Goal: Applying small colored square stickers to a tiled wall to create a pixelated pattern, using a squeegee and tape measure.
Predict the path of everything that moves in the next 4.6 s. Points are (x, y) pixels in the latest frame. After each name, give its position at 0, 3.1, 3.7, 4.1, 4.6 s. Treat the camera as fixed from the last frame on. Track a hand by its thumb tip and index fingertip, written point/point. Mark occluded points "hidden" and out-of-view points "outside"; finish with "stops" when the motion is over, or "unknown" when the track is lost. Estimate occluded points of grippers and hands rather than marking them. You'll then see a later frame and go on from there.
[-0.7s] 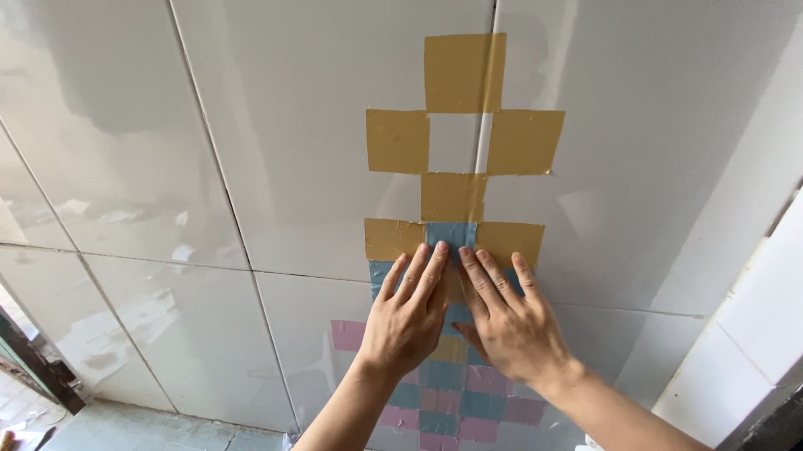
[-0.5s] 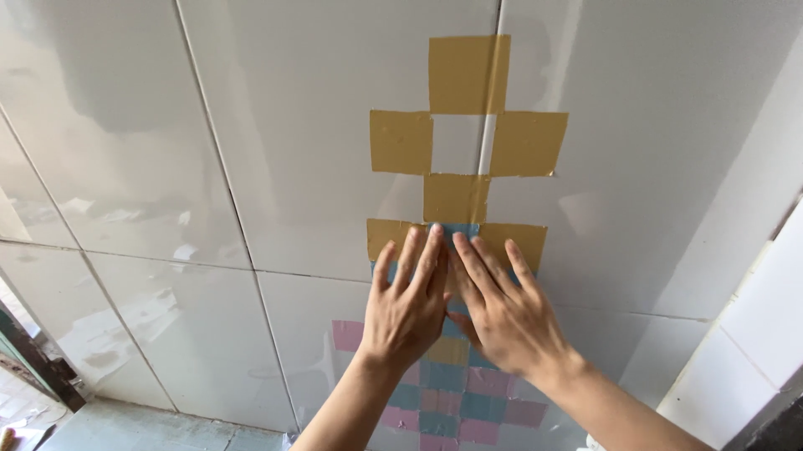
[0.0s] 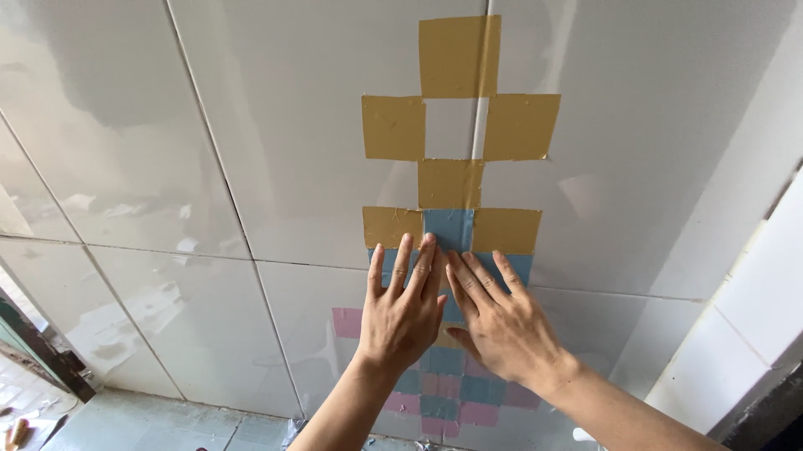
left hand: (444, 290)/(442, 249) outside (380, 284)/(380, 295) (400, 279)/(396, 309) (394, 294)/(397, 315)
right hand: (440, 330)/(446, 267) (446, 329)/(457, 261) (484, 280)/(475, 281) (480, 271)/(483, 296) (477, 282)/(480, 314)

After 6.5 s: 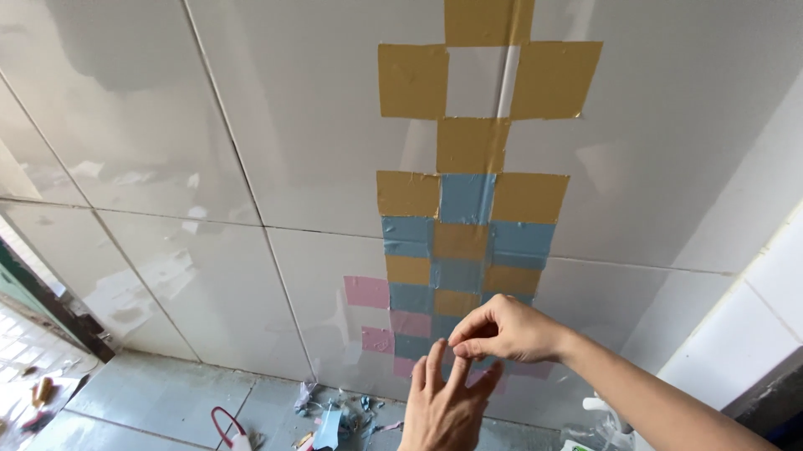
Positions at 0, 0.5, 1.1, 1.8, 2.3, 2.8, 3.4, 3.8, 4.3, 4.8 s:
orange and black tape measure: outside outside outside outside outside outside (426, 399) (479, 357) (507, 400) (522, 389)
left hand: (473, 398)/(500, 363) (503, 386)/(509, 366) (518, 372)/(523, 353) (410, 327)/(425, 312) (353, 359)/(359, 359) (377, 450)/(380, 402) (418, 376)/(440, 397) (438, 320)/(430, 332) (509, 388)/(477, 376) (525, 424)/(487, 416)
right hand: (455, 353)/(450, 351) (505, 376)/(489, 383) (502, 359)/(495, 360) (428, 326)/(408, 293) (377, 407)/(357, 348) outside/(437, 445) (443, 450)/(410, 358) (448, 401)/(446, 324) (491, 409)/(474, 369) (503, 419)/(492, 374)

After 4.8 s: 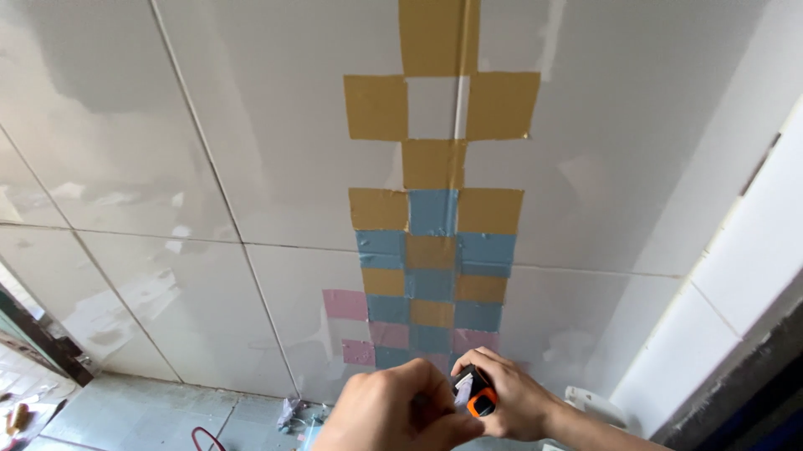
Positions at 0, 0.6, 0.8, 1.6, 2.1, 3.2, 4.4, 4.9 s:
orange and black tape measure: (476, 392) (474, 437) (470, 442) (446, 444) (447, 427) outside (357, 313) (396, 365)
left hand: (473, 424)/(438, 418) (336, 297)/(319, 332) (317, 284)/(325, 317) (351, 316)/(380, 340) (374, 320)/(402, 343) (457, 347)/(408, 391) (368, 229)/(358, 297) (404, 377)/(408, 388)
right hand: (467, 425)/(457, 382) outside/(459, 441) outside/(458, 446) outside/(425, 433) (421, 438)/(426, 421) (405, 434)/(394, 383) (367, 392)/(377, 400) (361, 384)/(374, 399)

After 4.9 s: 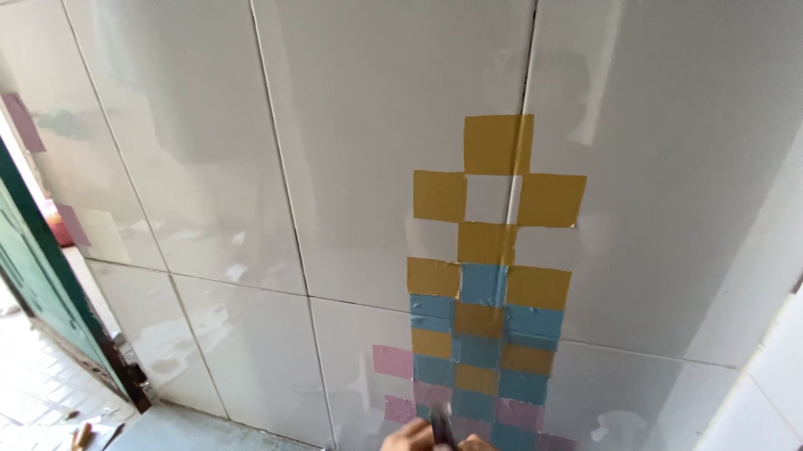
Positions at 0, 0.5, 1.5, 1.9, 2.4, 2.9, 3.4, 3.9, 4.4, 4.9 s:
orange and black tape measure: (442, 428) (430, 407) (418, 408) (414, 392) (408, 385) (409, 385) (408, 386) (400, 383) (401, 395) (404, 394)
left hand: (447, 441)/outside (430, 393)/(413, 429) (430, 399)/(425, 439) (426, 389)/(403, 430) (421, 385)/(407, 422) (423, 387)/(391, 434) (420, 386)/(394, 440) (424, 377)/(399, 438) (423, 388)/(405, 433) (424, 389)/(408, 438)
right hand: (409, 445)/outside outside outside (419, 440)/outside (426, 431)/outside (428, 432)/outside (428, 427)/outside (435, 417)/outside (440, 406)/outside (442, 407)/outside

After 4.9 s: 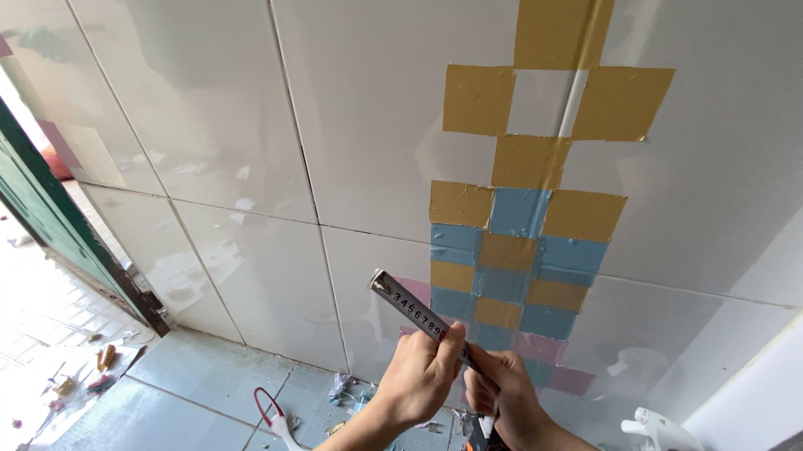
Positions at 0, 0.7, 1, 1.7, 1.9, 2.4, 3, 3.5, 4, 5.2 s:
orange and black tape measure: (434, 327) (430, 323) (430, 323) (427, 323) (426, 324) (425, 324) (445, 336) (503, 391) (446, 376) (426, 395)
left hand: (458, 322)/(440, 370) (455, 314)/(435, 383) (456, 315)/(442, 377) (452, 315)/(441, 378) (453, 317)/(442, 378) (454, 317)/(443, 378) (438, 315)/(432, 375) (455, 296)/(470, 293) (485, 282)/(495, 292) (494, 327)/(483, 339)
right hand: (472, 342)/(480, 395) (471, 352)/(474, 412) (471, 351)/(478, 413) (467, 351)/(477, 405) (465, 351)/(479, 408) (466, 350)/(479, 405) (488, 323)/(505, 385) (505, 295)/(522, 338) (532, 279)/(528, 283) (495, 283)/(499, 225)

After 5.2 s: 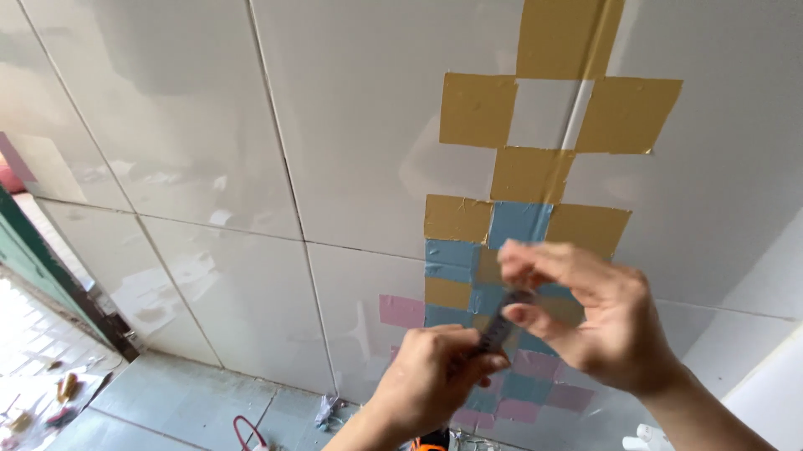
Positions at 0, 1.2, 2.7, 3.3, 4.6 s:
orange and black tape measure: (430, 440) outside outside (514, 372) (494, 356)
left hand: (502, 358)/(490, 372) (514, 443)/(478, 428) (322, 426)/(330, 422) (287, 367)/(294, 360) (452, 314)/(434, 269)
right hand: (507, 314)/(510, 249) (503, 424)/(481, 371) unknown

